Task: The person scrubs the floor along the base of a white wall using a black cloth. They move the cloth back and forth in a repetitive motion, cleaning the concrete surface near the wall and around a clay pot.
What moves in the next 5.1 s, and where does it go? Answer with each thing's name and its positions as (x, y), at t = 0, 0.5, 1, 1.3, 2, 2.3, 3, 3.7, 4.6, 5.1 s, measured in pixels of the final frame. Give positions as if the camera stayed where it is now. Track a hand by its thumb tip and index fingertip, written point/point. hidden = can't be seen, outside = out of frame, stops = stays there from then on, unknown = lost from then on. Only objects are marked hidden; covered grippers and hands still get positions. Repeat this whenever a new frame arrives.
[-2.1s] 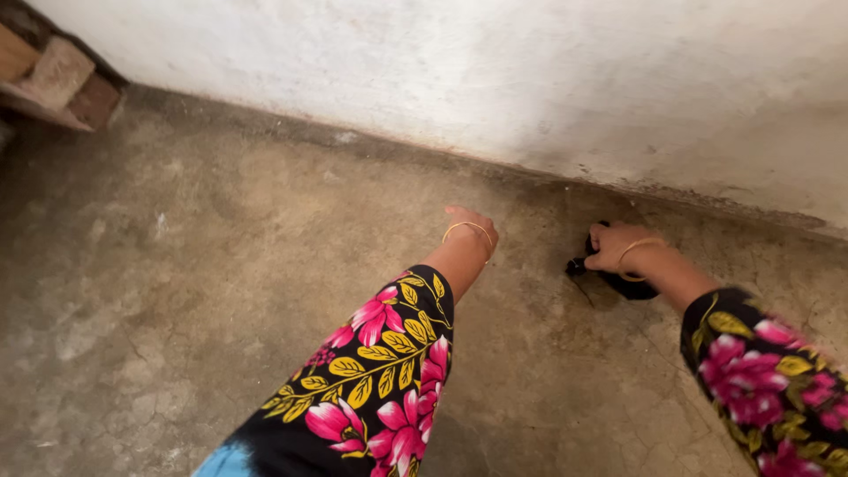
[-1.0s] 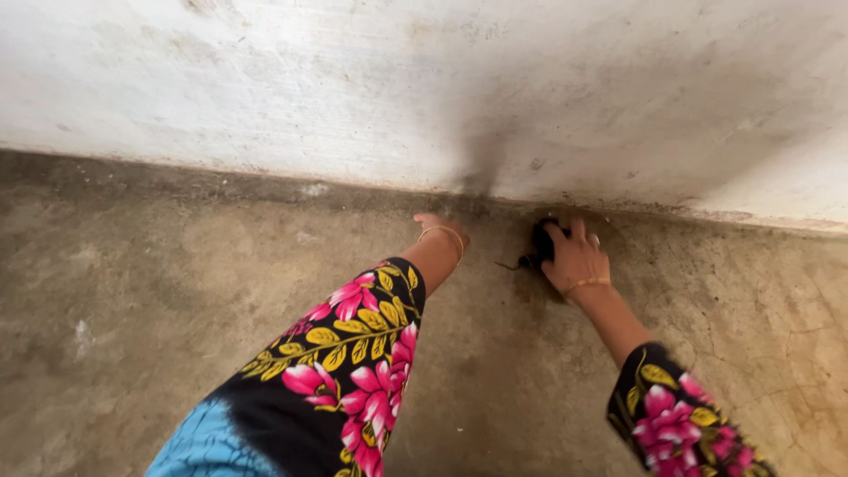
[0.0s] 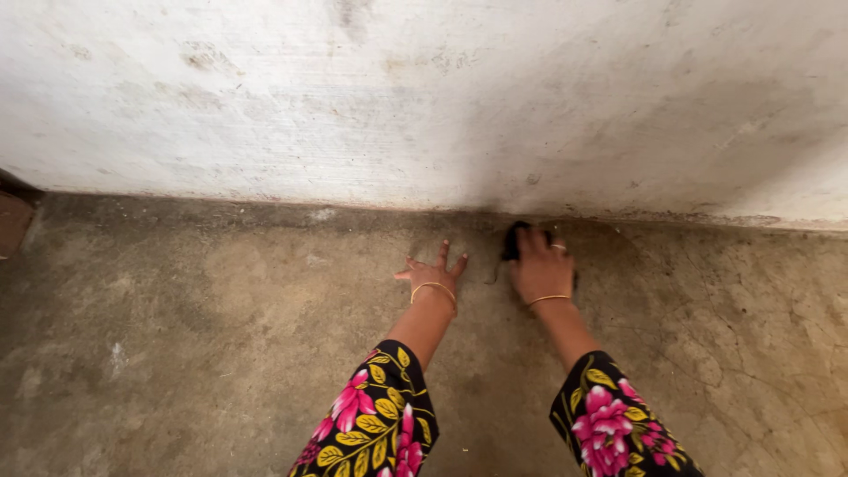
black cloth: (533, 252) (569, 260) (527, 248) (580, 267) (503, 260) (587, 272) (505, 290) (523, 307) (579, 305) (497, 319)
left hand: (449, 321)/(465, 255) (441, 330)/(464, 254) (443, 330)/(465, 256) (455, 330)/(458, 247) (448, 330)/(454, 247) (449, 315)/(467, 252) (454, 315)/(461, 269) (442, 304)/(459, 256) (438, 303)/(457, 265) (428, 313)/(457, 263)
right hand: (513, 265)/(525, 229) (549, 257)/(570, 233) (510, 264)/(520, 228) (557, 270)/(583, 245) (489, 278)/(490, 239) (569, 274)/(587, 243) (489, 304)/(493, 263) (498, 315)/(508, 281) (557, 298)/(579, 279) (478, 322)/(487, 298)

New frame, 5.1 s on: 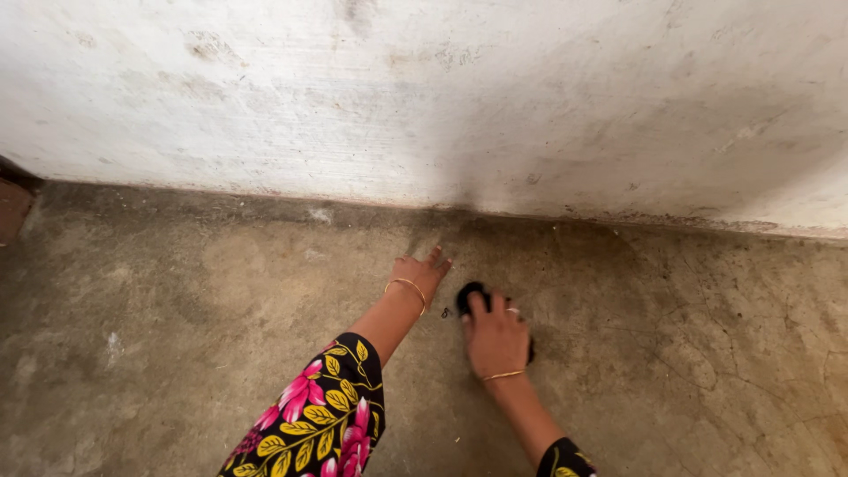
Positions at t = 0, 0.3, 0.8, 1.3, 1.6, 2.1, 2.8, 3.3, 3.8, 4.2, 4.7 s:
black cloth: (486, 315) (590, 308) (482, 321) (583, 316) (567, 317) (473, 347) (572, 319) (459, 325) (607, 317) (577, 294) (460, 283)
left hand: (419, 308)/(449, 259) (420, 301)/(451, 258) (420, 302)/(447, 258) (418, 289)/(445, 259) (421, 289)/(447, 261) (420, 291)/(446, 261) (408, 335)/(448, 265) (407, 334)/(444, 265) (409, 333)/(432, 257) stops
right hand: (466, 318)/(477, 294) (575, 305)/(595, 290) (456, 326)/(473, 301) (566, 314)/(585, 295) (538, 307)/(565, 291) (441, 362)/(447, 336) (547, 312)/(558, 298) (428, 340)/(430, 315) (593, 310)/(606, 299) (549, 290)/(577, 269) (439, 305)/(442, 265)

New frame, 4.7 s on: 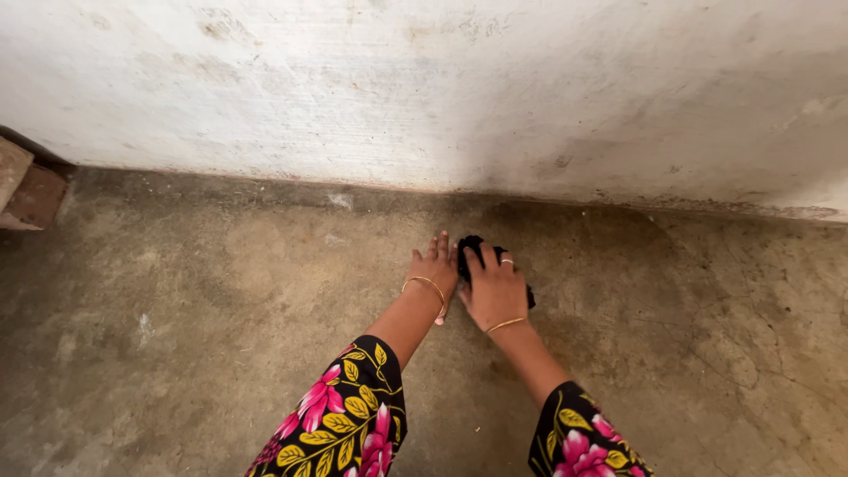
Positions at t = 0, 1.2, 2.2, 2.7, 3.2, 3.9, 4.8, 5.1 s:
black cloth: (489, 268) (472, 242) (505, 250) (463, 281) (551, 280) (452, 293) (485, 330) (452, 321)
left hand: (436, 321)/(454, 242) (425, 317)/(431, 224) (418, 326)/(418, 235) (414, 322)/(416, 237) (414, 321)/(419, 238) (413, 322)/(426, 239) stops
right hand: (467, 290)/(470, 249) (450, 252)/(450, 215) (485, 263)/(490, 223) (443, 305)/(437, 263) (534, 293)/(550, 259) (420, 314)/(430, 270) (460, 347)/(471, 303) (426, 336)/(426, 298)

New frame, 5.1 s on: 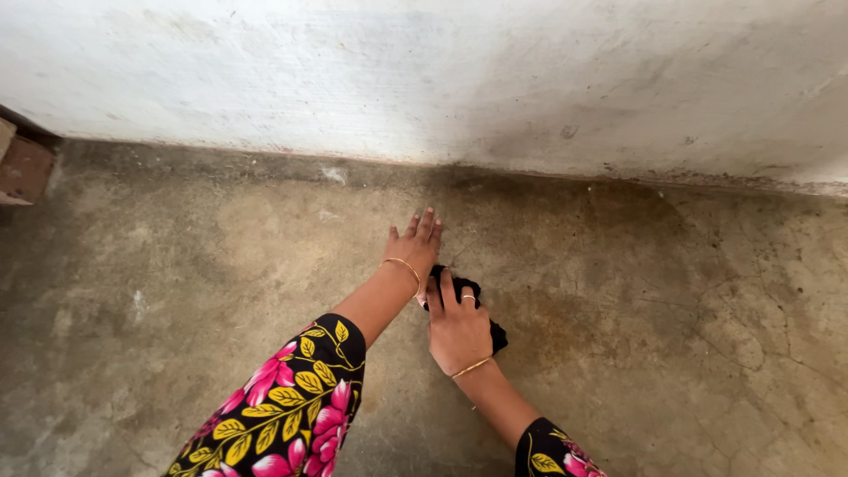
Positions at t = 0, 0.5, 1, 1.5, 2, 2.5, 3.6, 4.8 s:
black cloth: (461, 305) (544, 280) (493, 300) (503, 285) (612, 288) (502, 295) (524, 293) (534, 270)
left hand: (419, 304)/(439, 219) (413, 288)/(443, 226) (419, 293)/(456, 230) (427, 277)/(456, 228) (441, 283)/(468, 226) (441, 263)/(461, 227) (451, 252)/(464, 227) (410, 296)/(444, 224)
right hand: (435, 319)/(435, 281) (530, 294)/(536, 259) (470, 312)/(480, 274) (485, 295)/(492, 259) (591, 282)/(617, 258) (482, 302)/(493, 264) (507, 286)/(555, 254) (505, 292)/(510, 248)

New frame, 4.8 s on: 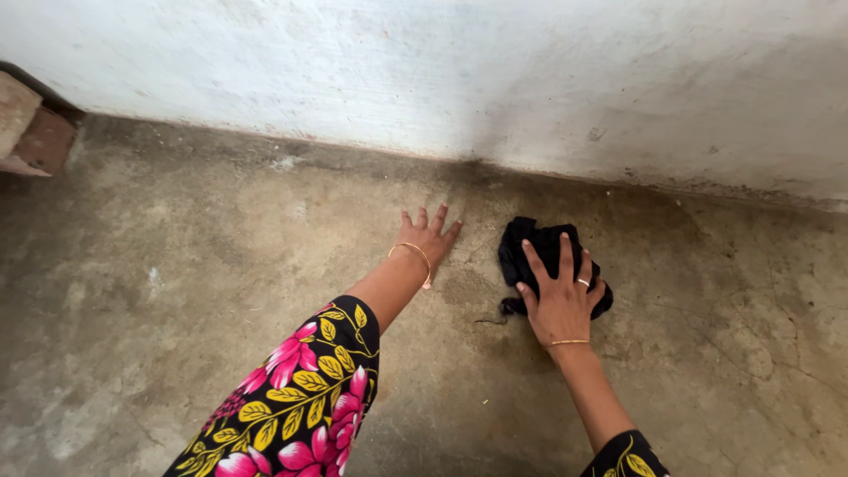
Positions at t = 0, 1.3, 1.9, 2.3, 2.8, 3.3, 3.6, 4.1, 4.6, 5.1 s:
black cloth: (550, 268) (515, 285) (498, 202) (467, 240) (475, 278) (485, 206) (475, 196) (468, 279) (495, 271) (461, 266)
left hand: (424, 289)/(461, 219) (413, 289)/(437, 215) (403, 294)/(433, 216) (410, 286)/(423, 205) (396, 288)/(407, 208) (399, 294)/(412, 202) (405, 291)/(417, 202) (400, 291)/(410, 204) (403, 293)/(412, 207) (392, 278)/(411, 204)
right hand: (520, 288)/(527, 245) (505, 317)/(486, 286) (481, 219)/(469, 189) (431, 267)/(435, 237) (459, 300)/(448, 275) (463, 215)/(462, 181) (453, 207)/(448, 173) (440, 308)/(441, 285) (472, 283)/(456, 254) (421, 289)/(417, 258)

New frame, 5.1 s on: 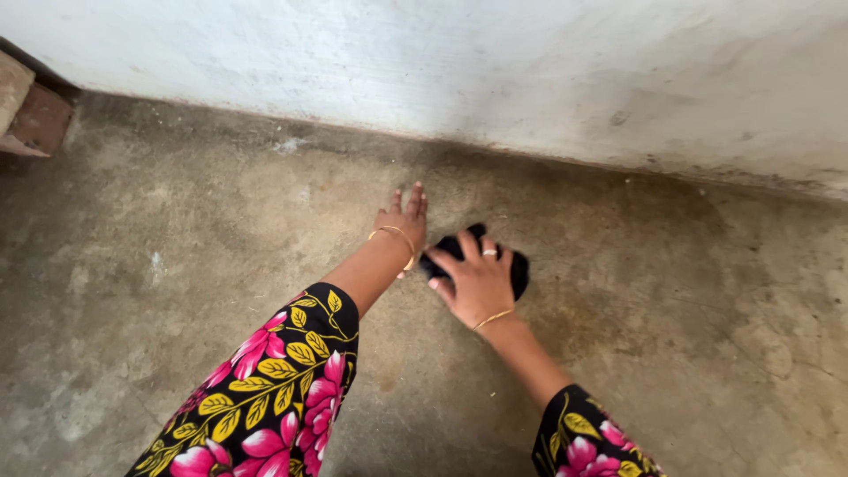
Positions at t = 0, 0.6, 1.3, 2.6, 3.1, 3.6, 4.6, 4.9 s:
black cloth: (476, 262) (514, 311) (536, 256) (546, 252) (522, 310) (551, 313) (588, 309) (648, 296)
left hand: (403, 271)/(424, 195) (444, 253)/(454, 213) (464, 271)/(479, 214) (444, 298)/(496, 219) (450, 292)/(498, 217) (449, 292)/(498, 220) (468, 297)/(501, 216) (480, 259)/(500, 216)
right hand: (433, 285)/(430, 253) (487, 334)/(475, 310) (502, 247)/(498, 229) (513, 259)/(508, 231) (491, 330)/(475, 305) (517, 319)/(508, 292) (554, 318)/(553, 288) (623, 294)/(630, 269)

